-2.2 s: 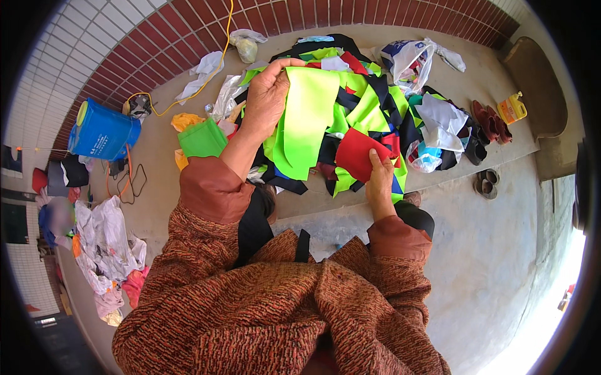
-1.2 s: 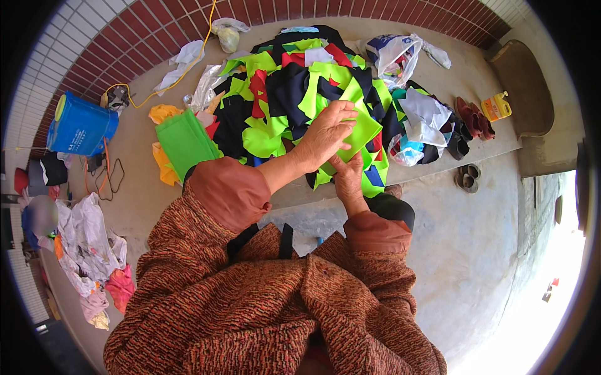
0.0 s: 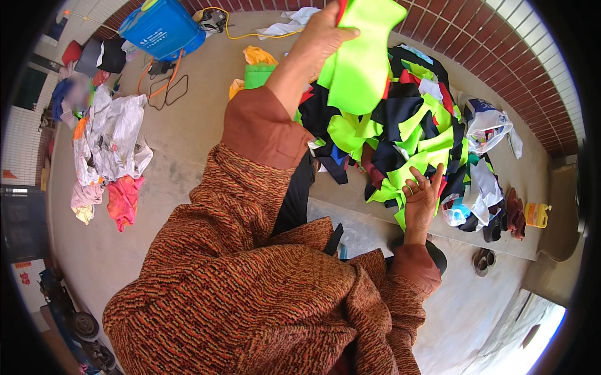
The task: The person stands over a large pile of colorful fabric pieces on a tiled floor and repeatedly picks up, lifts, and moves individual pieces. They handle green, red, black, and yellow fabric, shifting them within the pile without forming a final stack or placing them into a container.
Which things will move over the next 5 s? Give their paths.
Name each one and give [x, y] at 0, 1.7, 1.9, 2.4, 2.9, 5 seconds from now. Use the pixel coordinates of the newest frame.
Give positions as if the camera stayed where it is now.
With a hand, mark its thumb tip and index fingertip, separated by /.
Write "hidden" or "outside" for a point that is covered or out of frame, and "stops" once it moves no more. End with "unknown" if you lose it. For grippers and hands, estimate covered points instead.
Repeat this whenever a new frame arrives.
neon green fabric strip: [362, 56] hidden hidden hidden [320, 109] [320, 109]
red fabric piece: [342, 9] [294, 87] stops
black fabric piece: [394, 114] [394, 114] [408, 117] [453, 122] [457, 172] [430, 181]
left hand: [360, 34]/[359, 12] [397, 104]/[399, 77] [395, 104]/[397, 90] [428, 93]/[428, 80] [442, 153]/[438, 145] [429, 154]/[430, 132]
right hand: [430, 184]/[439, 166] [412, 183]/[408, 174] [416, 185]/[412, 176] [430, 181]/[430, 168] [419, 177]/[450, 170] [409, 182]/[412, 166]

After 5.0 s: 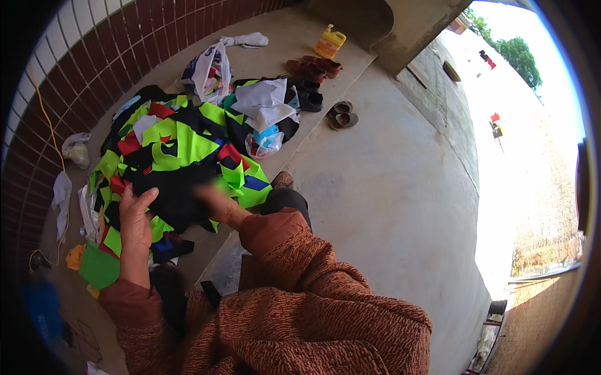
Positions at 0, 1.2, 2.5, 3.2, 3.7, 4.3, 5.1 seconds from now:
black fabric piece: [183, 195] [196, 188] [193, 192] [199, 185] [194, 188] [195, 185] [197, 193]
black fabric piece with a long tail: [143, 187] [128, 176] [144, 183] [158, 187] [162, 188] [154, 199] [150, 204]
left hand: [156, 190]/[147, 173] [139, 174]/[132, 162] [155, 200]/[139, 172] [139, 202]/[140, 178] [146, 189]/[140, 169] [135, 187]/[138, 182] [130, 179]/[135, 173]
right hand: [192, 203]/[185, 189] [209, 205]/[203, 193] [201, 179]/[186, 179] [213, 169]/[195, 170] [208, 177]/[192, 176] [209, 169]/[209, 157] [201, 178]/[195, 177]

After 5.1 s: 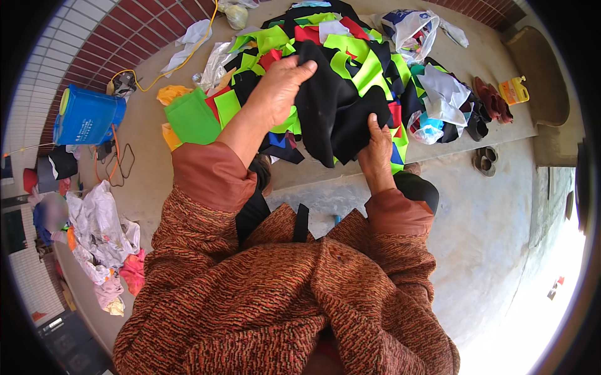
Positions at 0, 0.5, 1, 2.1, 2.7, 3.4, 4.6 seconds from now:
black fabric piece: [359, 124] [379, 123] [351, 124] [373, 129] [424, 121] [433, 85] [456, 93]
black fabric piece with a long tail: [319, 98] [248, 63] [316, 106] [364, 117] [425, 116] [433, 83] [457, 92]
pale gray-white fabric piece: [444, 95] [444, 95] [444, 95] [444, 95] [444, 95] [444, 95] [464, 94]
left hand: [318, 62]/[322, 60] [235, 38]/[239, 36] [315, 76]/[322, 75] [358, 122]/[348, 106] [352, 166]/[357, 142] [309, 165]/[318, 140] unknown
right hand: [374, 114]/[367, 108] [408, 112]/[386, 101] [363, 117]/[345, 113] [363, 129]/[370, 111] [432, 119]/[439, 108] [434, 108]/[446, 84] [455, 108]/[461, 95]

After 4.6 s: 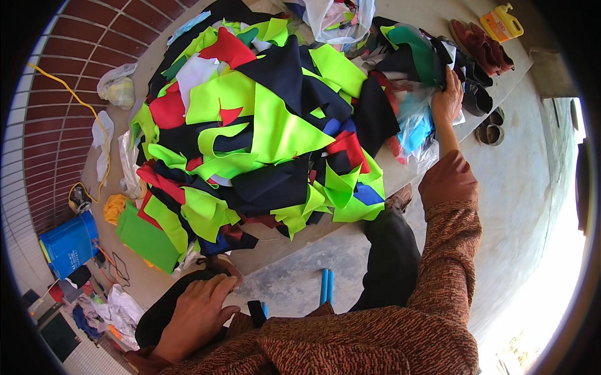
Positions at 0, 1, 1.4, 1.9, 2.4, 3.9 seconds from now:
black fabric piece: [439, 64] [416, 85] stops
black fabric piece with a long tail: [439, 62] [414, 81] stops
neon green triangular fabric piece: [282, 131] [282, 131] [244, 134] [193, 133] [203, 192] [203, 192]
dark navy fabric piece: [280, 73] [296, 66] [276, 60] [182, 129] [197, 134] [197, 134]
pale gray-white fabric piece: [452, 61] [434, 55] stops
right hand: [442, 87]/[447, 65] [285, 116]/[298, 83] [242, 112]/[250, 84] [201, 119]/[219, 71] [313, 250]/[314, 228] [280, 285]/[272, 268]

